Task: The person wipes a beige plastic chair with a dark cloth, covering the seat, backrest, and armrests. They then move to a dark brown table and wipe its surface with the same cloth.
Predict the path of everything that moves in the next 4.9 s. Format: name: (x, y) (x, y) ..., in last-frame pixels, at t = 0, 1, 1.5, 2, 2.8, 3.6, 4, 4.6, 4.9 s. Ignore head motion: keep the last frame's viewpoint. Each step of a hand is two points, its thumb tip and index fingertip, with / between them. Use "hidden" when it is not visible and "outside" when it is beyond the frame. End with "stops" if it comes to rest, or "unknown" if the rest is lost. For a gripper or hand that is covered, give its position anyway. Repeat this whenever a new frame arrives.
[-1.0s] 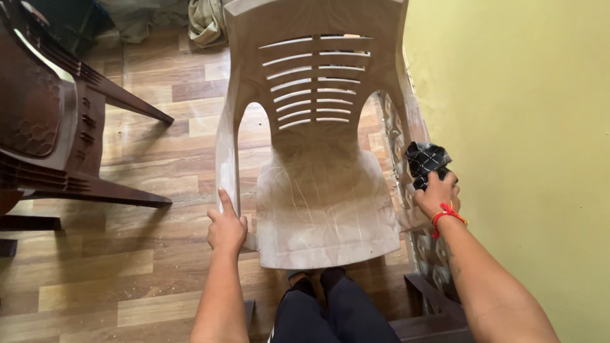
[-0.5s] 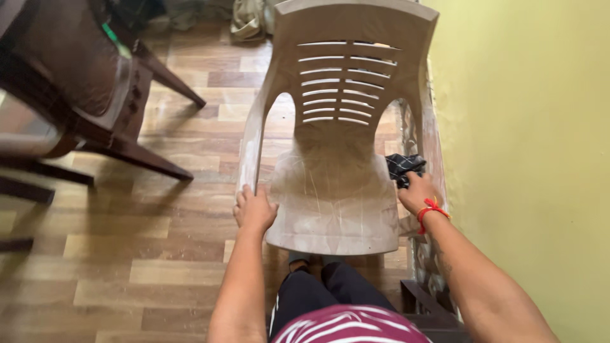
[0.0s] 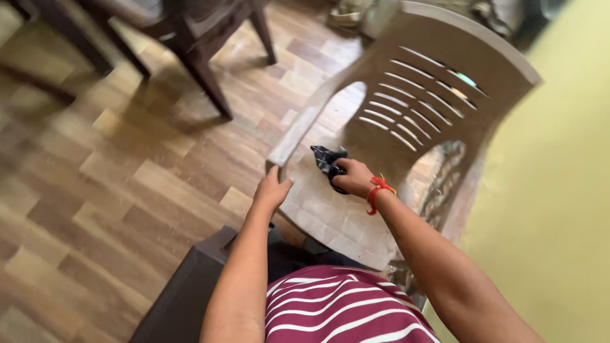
black checked cloth: (331, 165) (207, 181) (222, 247) (202, 254) (229, 292) outside (265, 311) outside outside
left hand: (292, 180)/(275, 164) (222, 236)/(217, 245) (275, 276)/(264, 296) (280, 306)/(272, 321) outside outside outside outside outside
right hand: (336, 180)/(333, 170) (223, 187)/(213, 183) (240, 241)/(224, 245) (216, 261)/(202, 267) (253, 311)/(234, 308) (355, 337)/outside (289, 322)/(268, 326) outside outside

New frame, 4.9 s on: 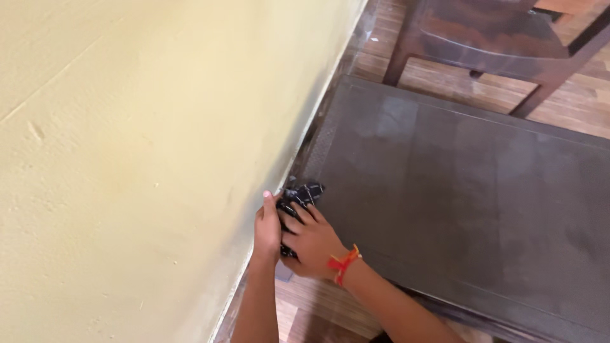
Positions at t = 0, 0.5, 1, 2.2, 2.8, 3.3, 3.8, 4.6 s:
black checked cloth: (297, 205) (319, 203) (337, 114) (378, 124) (342, 198) (367, 214) (387, 254) (502, 231)
left hand: (265, 194)/(282, 195) (296, 156)/(300, 170) (323, 114)/(312, 129) (328, 134)/(324, 134) (334, 152)/(328, 146) (323, 216)/(314, 193) (352, 249)/(337, 218) (487, 233)/(478, 206)
right hand: (287, 257)/(281, 231) (318, 262)/(303, 235) (327, 149)/(322, 131) (366, 149)/(369, 130) (359, 255)/(346, 228) (347, 251)/(349, 234) (367, 306)/(367, 279) (499, 272)/(505, 250)

